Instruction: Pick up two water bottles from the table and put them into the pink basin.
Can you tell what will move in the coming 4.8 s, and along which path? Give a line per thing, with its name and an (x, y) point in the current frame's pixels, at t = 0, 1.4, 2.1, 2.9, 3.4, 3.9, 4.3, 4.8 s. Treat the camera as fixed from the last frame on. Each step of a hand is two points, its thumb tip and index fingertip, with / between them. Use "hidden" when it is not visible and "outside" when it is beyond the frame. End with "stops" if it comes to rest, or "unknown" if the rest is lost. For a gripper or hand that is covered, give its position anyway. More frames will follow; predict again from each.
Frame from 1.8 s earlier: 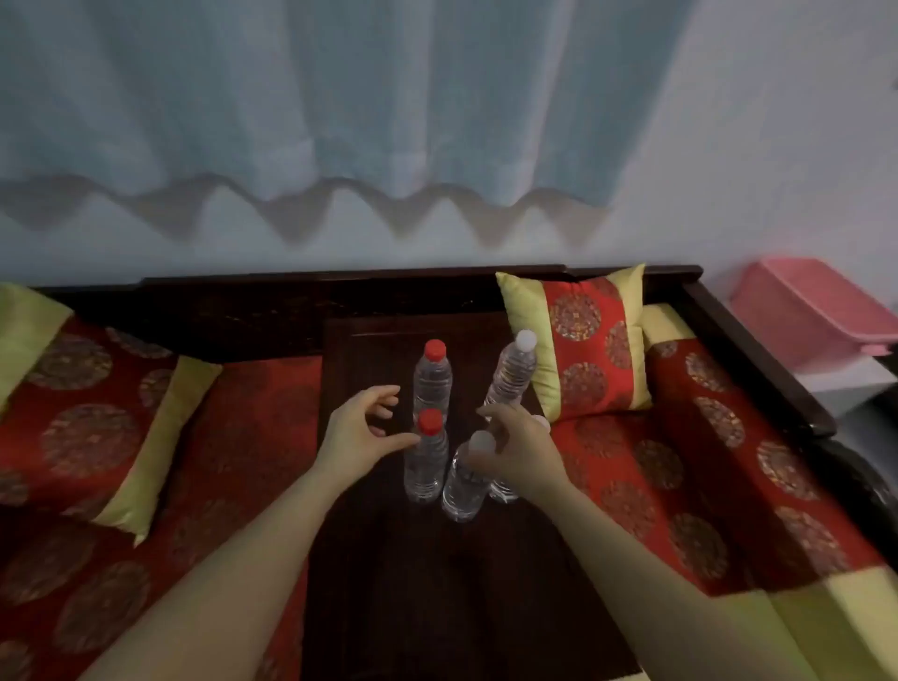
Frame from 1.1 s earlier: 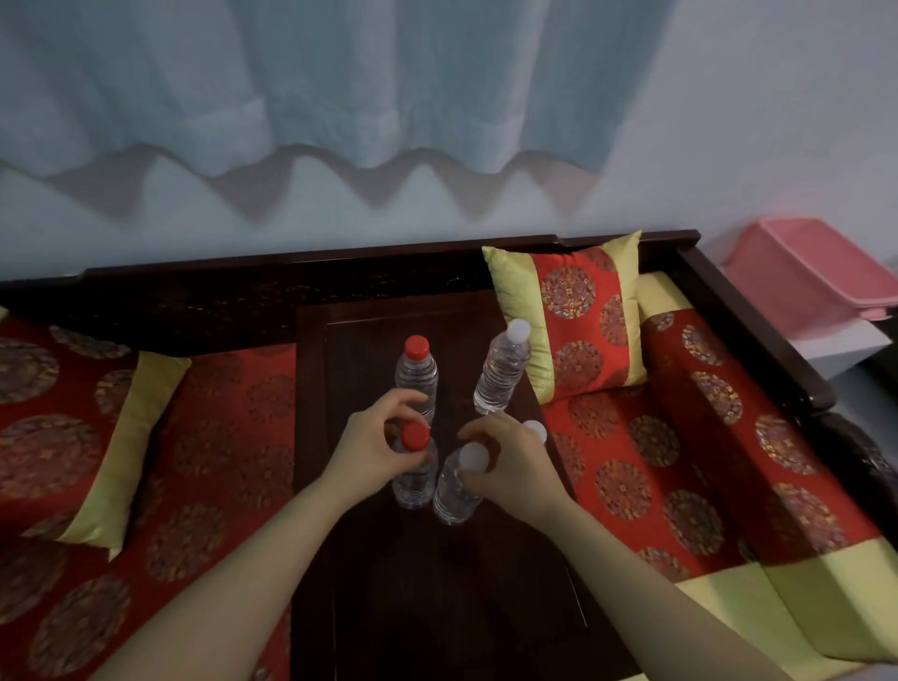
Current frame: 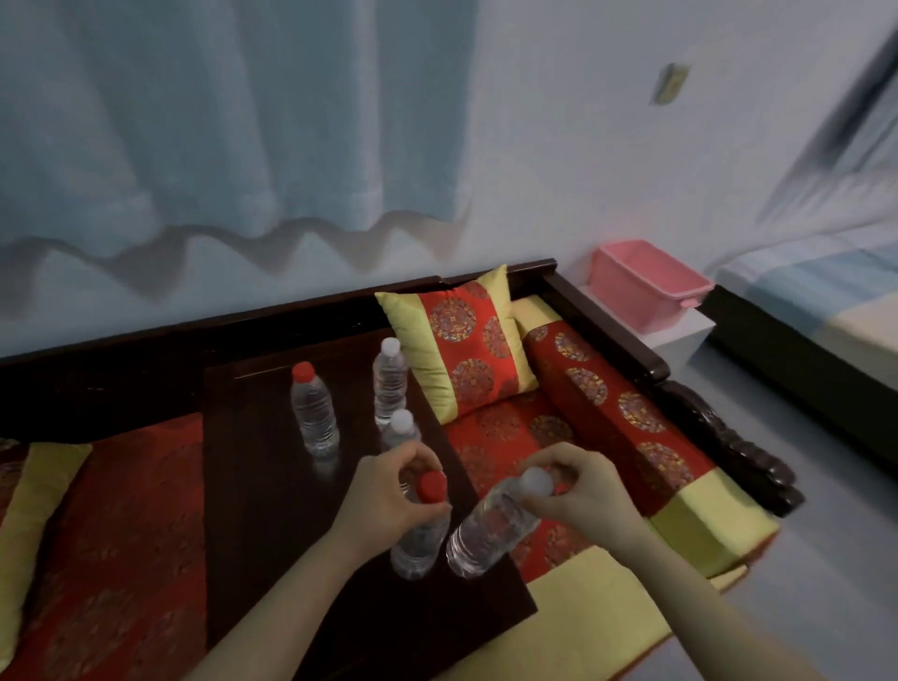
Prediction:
clear water bottle with red cap: (421, 529) outside (888, 285) (716, 225) (655, 242) (646, 245) stops
clear water bottle with white cap: (495, 527) outside outside (739, 214) (665, 240) (653, 245) stops
left hand: (449, 513)/(440, 474) outside (871, 279)/(864, 265) (704, 225)/(698, 215) (649, 244)/(646, 236) (643, 246)/(636, 239) stops
right hand: (524, 501)/(523, 475) outside outside (735, 209)/(729, 205) (664, 238)/(659, 234) (653, 242)/(649, 238) stops

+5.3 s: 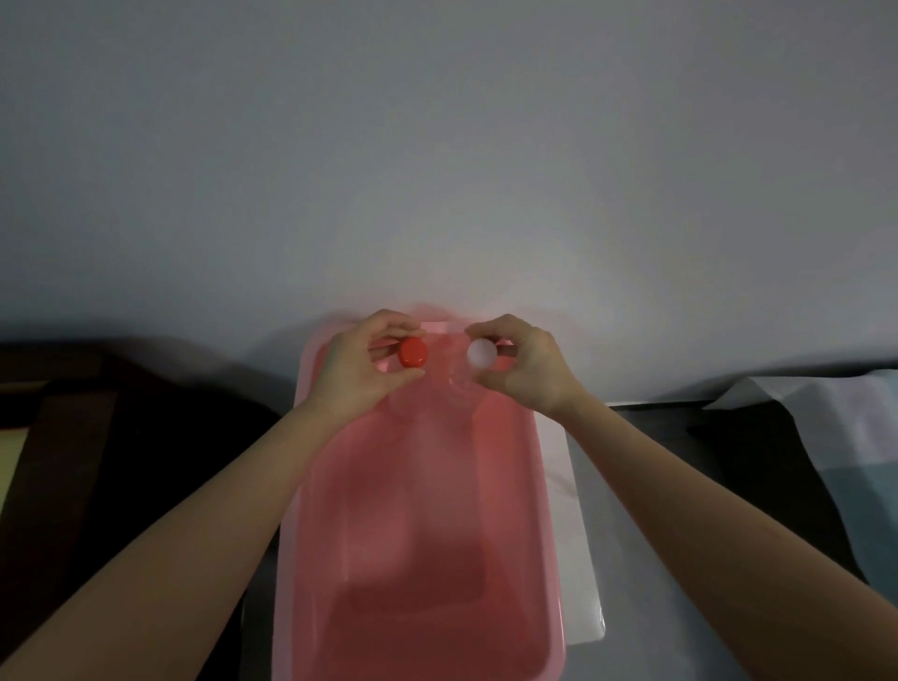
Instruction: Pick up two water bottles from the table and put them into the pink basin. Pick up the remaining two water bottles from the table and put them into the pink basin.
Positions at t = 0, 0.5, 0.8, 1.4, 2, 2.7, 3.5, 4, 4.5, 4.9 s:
left hand: (423, 376)/(417, 331) (110, 320)/(46, 218) unknown
right hand: (479, 376)/(469, 334) (412, 231)/(402, 166) unknown

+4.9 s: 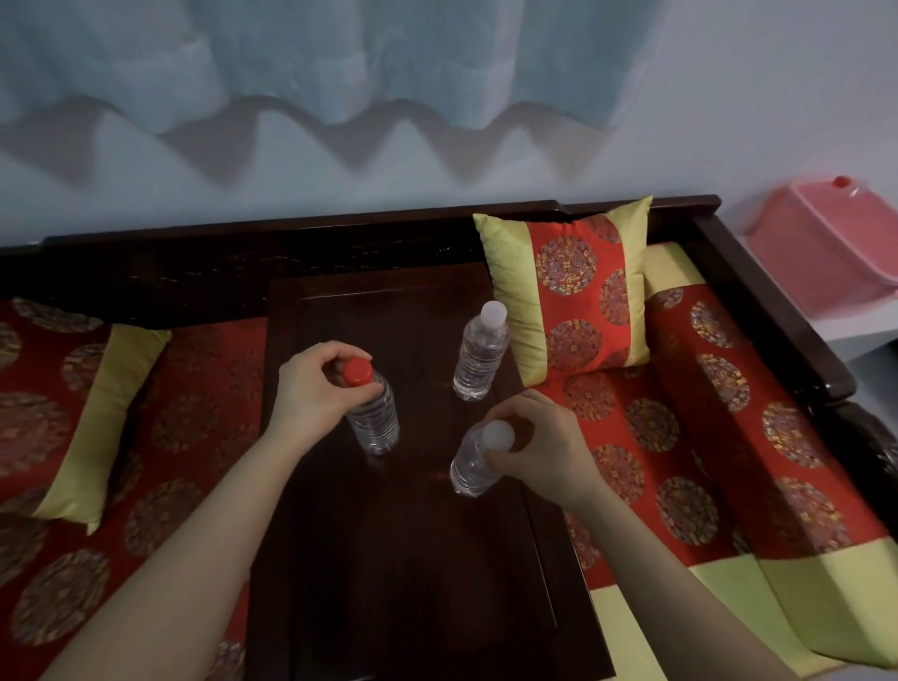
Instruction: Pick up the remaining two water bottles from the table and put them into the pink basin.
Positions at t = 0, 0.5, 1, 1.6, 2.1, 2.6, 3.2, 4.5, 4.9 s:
clear water bottle with red cap: (369, 409) (386, 445) (567, 549) outside outside outside outside (866, 189) (843, 193)
clear water bottle with white cap: (480, 459) (504, 484) outside outside outside outside outside outside (885, 202)
left hand: (381, 391)/(372, 362) (404, 440)/(398, 402) (629, 570)/(637, 536) outside outside outside outside (869, 185)/(878, 165) (844, 187)/(846, 174)
right hand: (489, 455)/(486, 429) (544, 481)/(547, 450) outside outside outside outside outside outside (897, 196)/(893, 189)

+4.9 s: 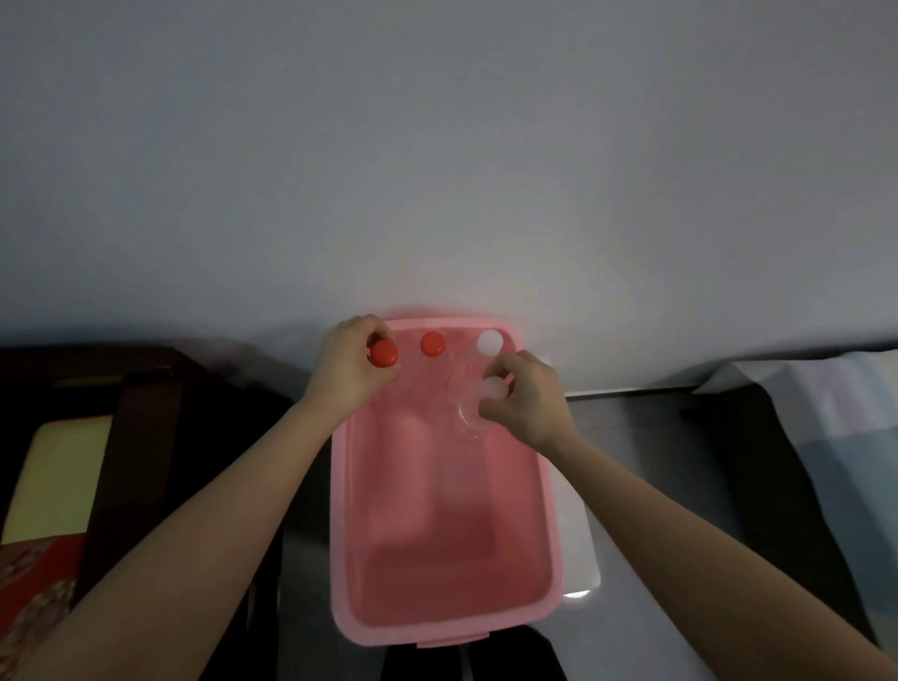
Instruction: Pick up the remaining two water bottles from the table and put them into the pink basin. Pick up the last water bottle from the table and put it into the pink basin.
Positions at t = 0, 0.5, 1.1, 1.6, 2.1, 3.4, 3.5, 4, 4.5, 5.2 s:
clear water bottle with red cap: (391, 383) (388, 389) (385, 379) (384, 379) (377, 367) stops
left hand: (395, 372)/(392, 349) (394, 376)/(388, 352) (388, 365)/(383, 341) (390, 363)/(378, 344) (375, 350)/(359, 317) unknown
right hand: (487, 409)/(490, 388) (492, 407)/(494, 388) (481, 417)/(486, 393) (481, 415)/(494, 399) (485, 396)/(492, 365) unknown

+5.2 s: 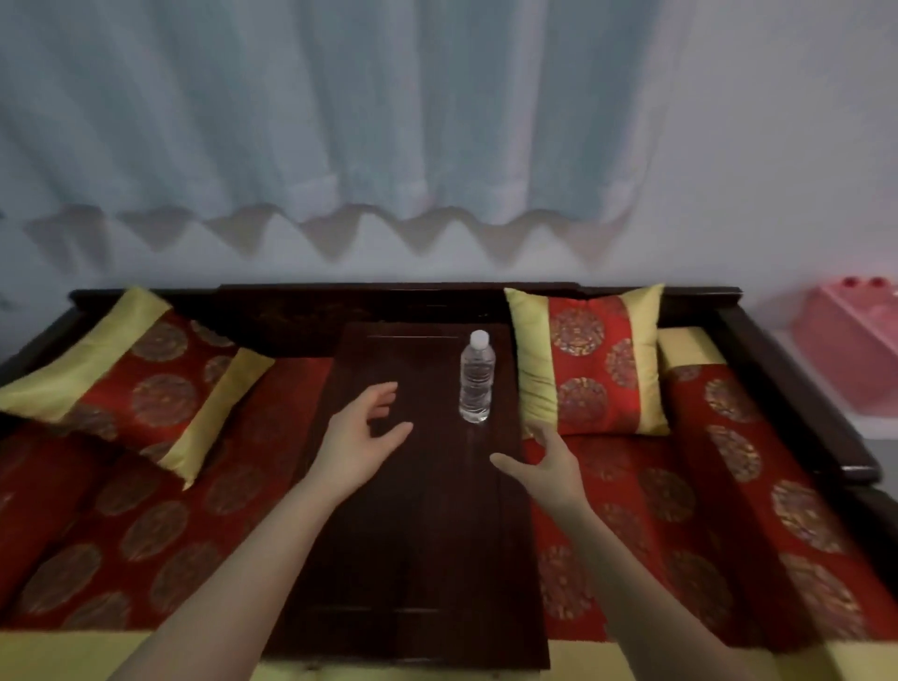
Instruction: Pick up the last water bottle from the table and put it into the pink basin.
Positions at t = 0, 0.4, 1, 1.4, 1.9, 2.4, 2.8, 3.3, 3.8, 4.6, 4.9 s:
clear water bottle with white cap: (477, 378) (477, 378) (472, 373) (458, 402) (452, 436) (600, 591) outside outside outside outside outside
left hand: (410, 426)/(397, 383) (486, 345)/(475, 313) (485, 343)/(477, 330) (462, 353)/(460, 333) (453, 400)/(448, 370) (608, 650)/(604, 546) outside outside outside outside outside
right hand: (491, 458)/(523, 423) (486, 403)/(514, 379) (478, 414)/(507, 382) (455, 435)/(466, 410) (456, 479)/(467, 442) outside/(633, 628) outside outside outside outside outside

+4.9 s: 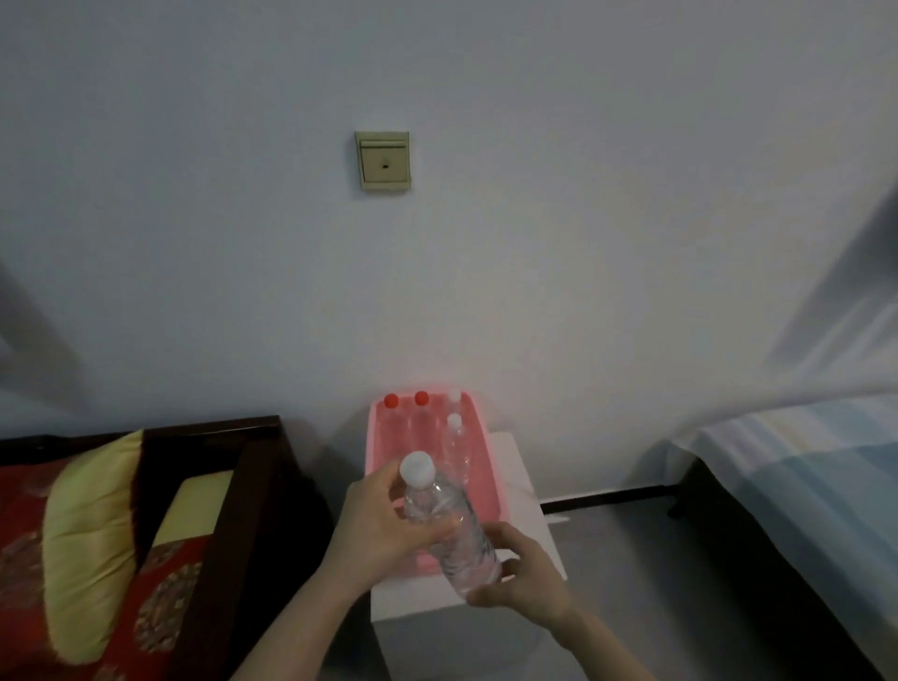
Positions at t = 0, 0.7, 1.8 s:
clear water bottle with white cap: (449, 527) (428, 433) (428, 426)
left hand: (458, 527)/(438, 470) (443, 426)/(435, 398) (441, 435)/(435, 411)
right hand: (473, 606)/(472, 542) (436, 475)/(444, 460) (458, 471)/(441, 467)

